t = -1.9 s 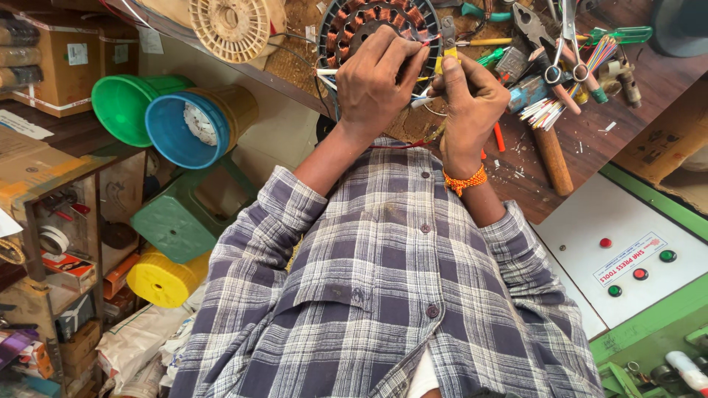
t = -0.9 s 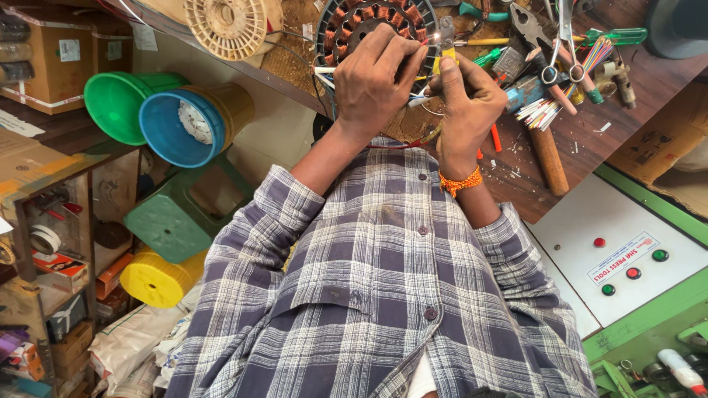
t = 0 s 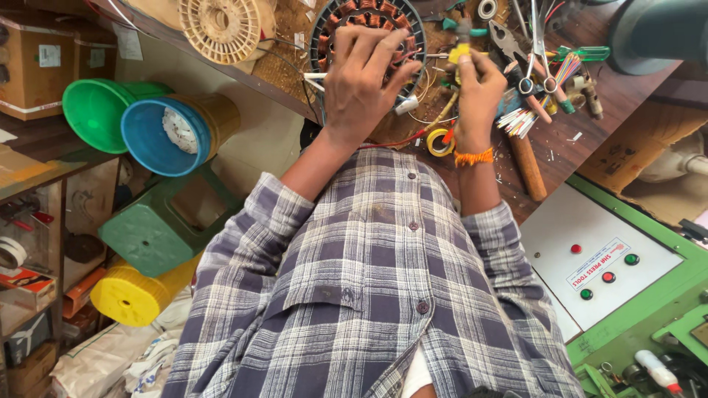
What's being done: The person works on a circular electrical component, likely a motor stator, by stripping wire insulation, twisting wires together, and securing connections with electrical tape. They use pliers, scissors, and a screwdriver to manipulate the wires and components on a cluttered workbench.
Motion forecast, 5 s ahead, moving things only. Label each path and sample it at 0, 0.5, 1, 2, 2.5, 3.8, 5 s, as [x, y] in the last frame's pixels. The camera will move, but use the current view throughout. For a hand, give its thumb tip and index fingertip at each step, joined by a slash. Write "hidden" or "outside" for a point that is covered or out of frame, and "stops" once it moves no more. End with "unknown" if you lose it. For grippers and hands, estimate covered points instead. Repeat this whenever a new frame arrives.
red, yellow and blue wires with white sleeves: [387, 75] [362, 80] [362, 80] [384, 89] [358, 85] [365, 65] [361, 74]
left hand: [417, 61]/[404, 29] [282, 95]/[284, 81] [296, 64]/[301, 53] [327, 97]/[340, 86] [327, 66]/[338, 65] [347, 75]/[346, 58] [292, 75]/[304, 43]
right hand: [463, 57]/[457, 52] [480, 99]/[476, 90] [443, 179]/[437, 171] [411, 175]/[406, 166] [346, 91]/[344, 75] [368, 70]/[373, 66] [363, 75]/[360, 58]

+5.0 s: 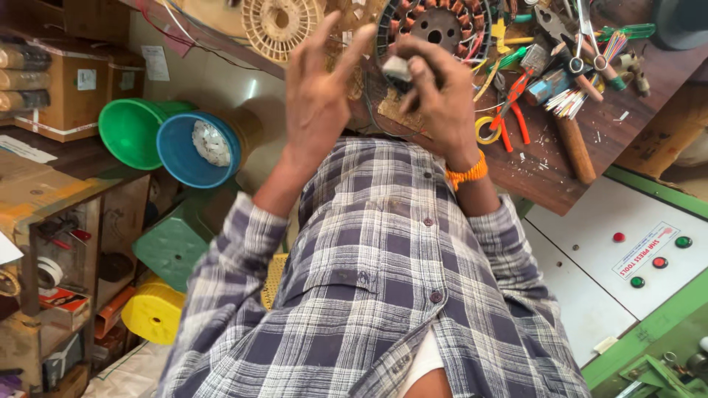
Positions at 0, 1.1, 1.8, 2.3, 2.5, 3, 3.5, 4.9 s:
red, yellow and blue wires with white sleeves: [407, 66] [409, 57] [410, 43] [429, 61] [424, 60] [418, 57] [380, 73] [403, 75]
left hand: [345, 69]/[364, 34] [356, 30]/[371, 24] [397, 33]/[398, 22] [402, 55]/[399, 57] [416, 68]/[405, 66] [388, 47]/[384, 52] [331, 51]/[319, 40] [414, 65]/[407, 58]
right hand: [414, 65]/[408, 49] [505, 82]/[499, 75] [409, 34]/[410, 23] [456, 65]/[460, 56] [408, 87]/[425, 65] [441, 91]/[447, 73] [456, 72]/[457, 56] [417, 67]/[426, 57]

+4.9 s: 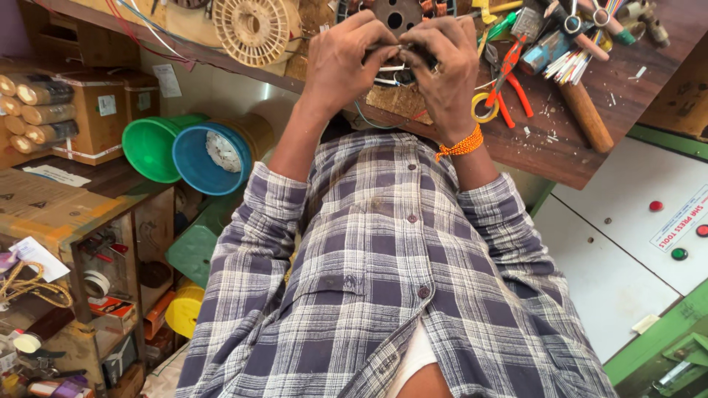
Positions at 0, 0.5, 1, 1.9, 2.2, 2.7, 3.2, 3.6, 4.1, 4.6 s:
left hand: [396, 49]/[389, 43] [387, 57]/[381, 46] [381, 59]/[373, 47] [385, 59]/[383, 49] [385, 51]/[379, 45] [385, 54]/[376, 46] [385, 63]/[385, 51] [394, 65]/[398, 46] [400, 76]/[392, 34] [393, 64]/[392, 57]
right hand: [400, 50]/[407, 38] [399, 49]/[408, 45] [398, 51]/[405, 47] [402, 59]/[407, 56] [400, 58]/[407, 55] [402, 60]/[408, 57] [404, 63]/[407, 49] [401, 83]/[405, 62] [408, 67]/[411, 58] [400, 65]/[406, 55]

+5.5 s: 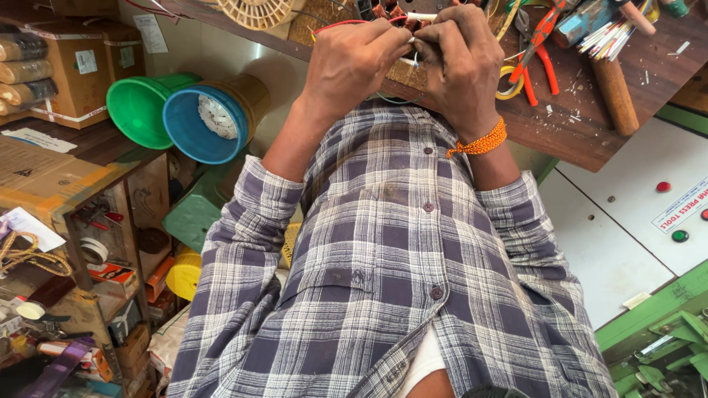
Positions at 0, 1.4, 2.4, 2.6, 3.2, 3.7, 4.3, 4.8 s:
left hand: [407, 46]/[402, 36] [411, 45]/[412, 32] [414, 47]/[409, 36] [402, 40]/[399, 30] [397, 38]/[393, 38] [398, 39]/[392, 33] [393, 55]/[385, 29] [387, 55]/[389, 54]
right hand: [418, 41]/[427, 32] [422, 50]/[431, 46] [416, 50]/[433, 40] [408, 61]/[429, 26] [399, 44]/[408, 36] [420, 34]/[428, 33] [402, 47]/[410, 42] [415, 60]/[413, 52]

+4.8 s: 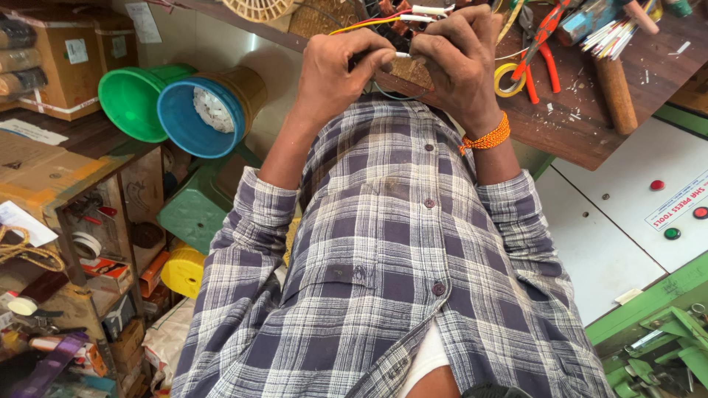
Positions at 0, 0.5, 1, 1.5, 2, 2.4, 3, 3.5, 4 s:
red, yellow and blue wires with white sleeves: [393, 27] [392, 17] [405, 25] [398, 17] [397, 31] [397, 33] [398, 30] [403, 33] [390, 12]
left hand: [389, 50]/[391, 49] [390, 44]/[397, 31] [400, 41]/[407, 19] [409, 38]/[407, 31] [396, 54]/[396, 18] [393, 48]/[394, 30] [395, 46]/[397, 41] [402, 48]/[402, 41] [419, 25]/[417, 15]
right hand: [416, 55]/[415, 47] [408, 41]/[417, 31] [417, 34]/[426, 29] [418, 34]/outside [416, 38]/[423, 29] [420, 42]/[425, 36] [415, 52]/[417, 43] [420, 56]/[430, 37] [509, 83]/[507, 81]

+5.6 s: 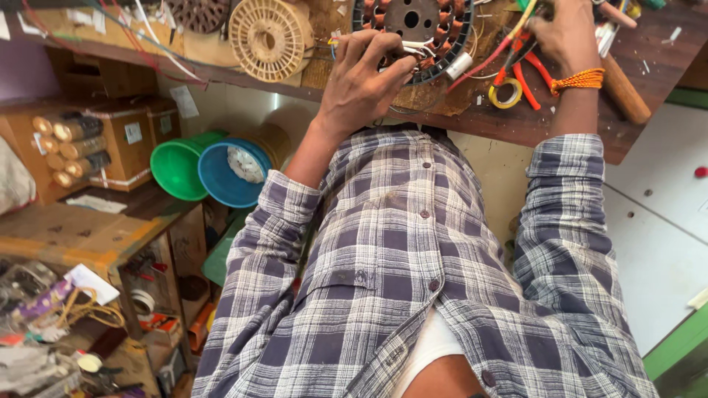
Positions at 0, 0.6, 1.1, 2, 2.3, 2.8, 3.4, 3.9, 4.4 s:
red, yellow and blue wires with white sleeves: [400, 48] [398, 59] [399, 53] [396, 64] [413, 55] [396, 53] [367, 48] stops
green-handled screwdriver: [525, 7] [480, 112] [449, 121] [435, 90] [428, 86] [518, 65] [464, 23] [464, 23] hidden
left hand: [404, 74]/[411, 59] [416, 72]/[406, 67] [417, 67]/[404, 64] [409, 80]/[419, 50] [416, 78]/[428, 52] [392, 76]/[405, 39] [352, 141]/[354, 133] [362, 158]/[358, 150] [413, 150]/[415, 136]
right hand: [537, 12]/outside [461, 106]/[482, 100] [433, 111]/[453, 113] [423, 78]/[438, 73] [418, 74]/[436, 65] [492, 63]/[496, 59] unknown

